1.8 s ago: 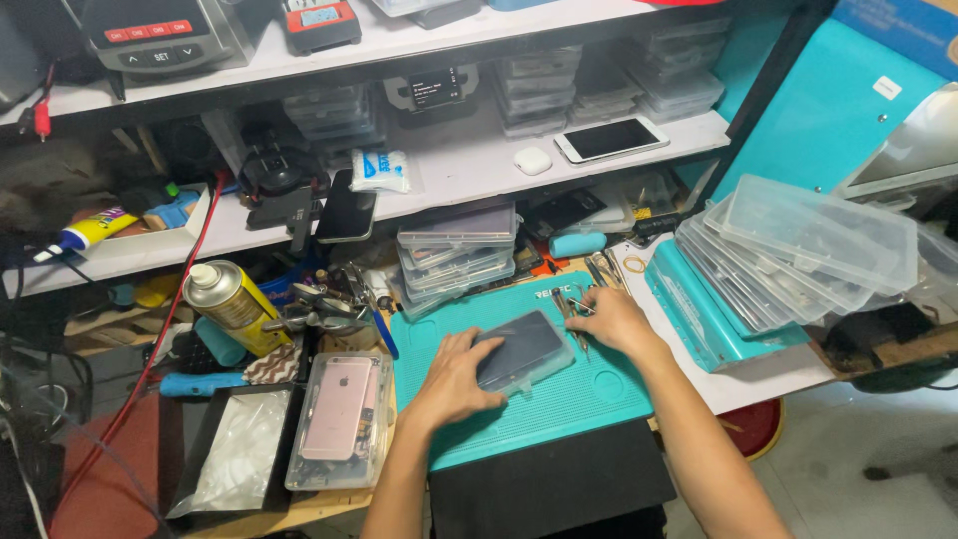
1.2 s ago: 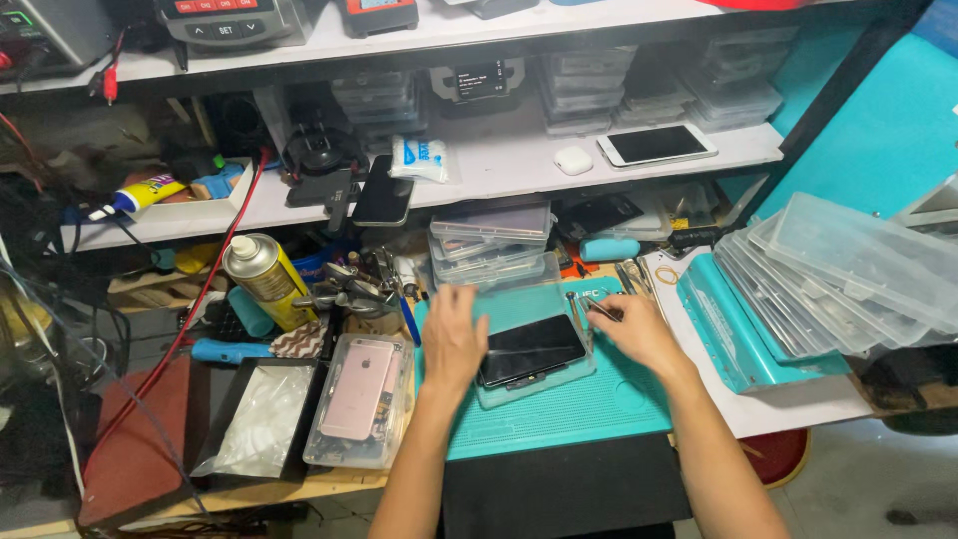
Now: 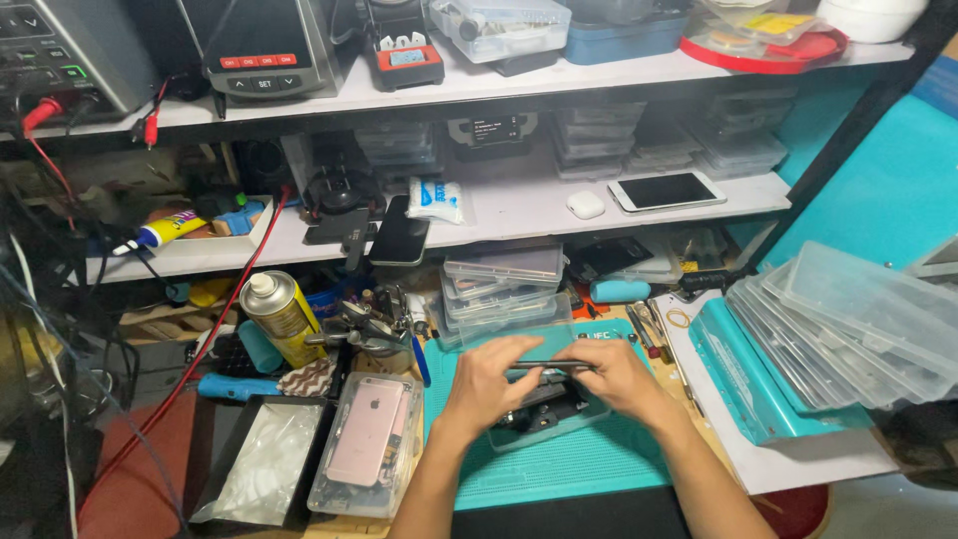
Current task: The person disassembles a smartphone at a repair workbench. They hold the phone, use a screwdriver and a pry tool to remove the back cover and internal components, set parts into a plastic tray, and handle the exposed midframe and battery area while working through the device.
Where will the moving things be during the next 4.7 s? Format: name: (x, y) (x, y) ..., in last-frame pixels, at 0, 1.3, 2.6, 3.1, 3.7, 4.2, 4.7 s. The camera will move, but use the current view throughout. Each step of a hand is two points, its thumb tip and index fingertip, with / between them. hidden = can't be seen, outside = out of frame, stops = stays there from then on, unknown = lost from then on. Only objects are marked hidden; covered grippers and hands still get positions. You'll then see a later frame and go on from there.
smartphone midframe with black screen: (548, 367) (507, 345) (476, 340) (470, 327) (484, 334) (489, 334) (494, 334)
blue-green phone motherboard: (551, 389) (551, 389) (540, 387) (568, 324) (495, 293) stops
left hand: (539, 369)/(537, 340) (505, 339)/(514, 330) (468, 330)/(485, 299) (465, 314)/(482, 285) (479, 314)/(491, 302) (486, 319)/(510, 315) (488, 323)/(507, 314)
right hand: (575, 373)/(559, 361) (561, 335)/(557, 341) (553, 392)/(552, 377) (598, 343)/(606, 326) (517, 327)/(523, 314) (513, 337)/(519, 324) (522, 334)/(529, 326)

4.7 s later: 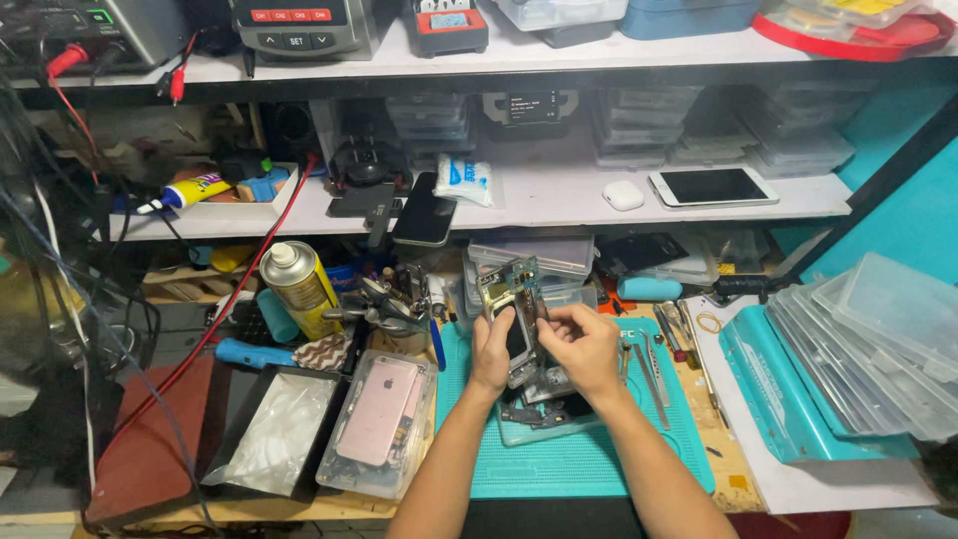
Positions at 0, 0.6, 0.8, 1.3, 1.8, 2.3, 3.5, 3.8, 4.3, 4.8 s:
blue-green phone motherboard: (510, 281) (505, 285) (504, 284) (508, 285) (508, 285) (505, 291) (511, 287) (509, 287) (504, 286) (484, 280)
left hand: (507, 309)/(527, 302) (515, 317)/(536, 311) (515, 316)/(537, 309) (516, 312)/(533, 309) (479, 295)/(512, 311) (479, 294)/(493, 313) (514, 297)/(514, 295) (506, 294)/(511, 290) (500, 293)/(506, 291) (476, 289)/(482, 281)

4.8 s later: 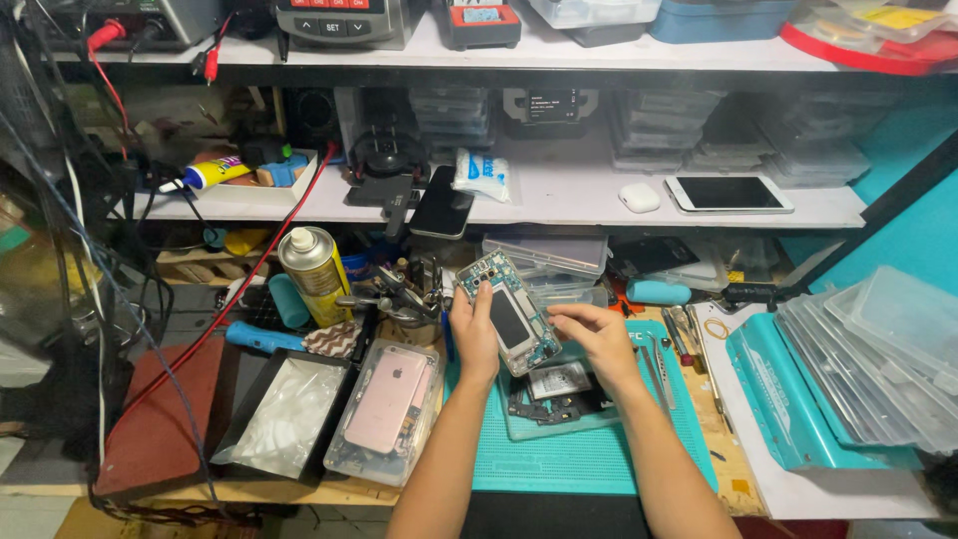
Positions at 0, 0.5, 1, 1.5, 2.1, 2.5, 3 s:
smartphone midframe with black screen: (509, 313) (509, 315) (515, 309) (504, 303) (520, 307) (524, 307) (544, 310)
blue-green phone motherboard: (493, 277) (494, 278) (501, 273) (489, 272) (519, 284) (526, 290) (549, 299)
left hand: (484, 285)/(490, 278) (488, 287)/(491, 275) (530, 302)/(508, 281) (519, 296)/(497, 282) (527, 305)/(517, 295) (530, 312)/(524, 303) (551, 327)/(544, 292)
right hand: (557, 320)/(550, 309) (548, 327)/(542, 319) (553, 318)/(547, 308) (549, 322)/(555, 292) (538, 316)/(549, 304) (544, 317)/(551, 306) (554, 323)/(559, 314)

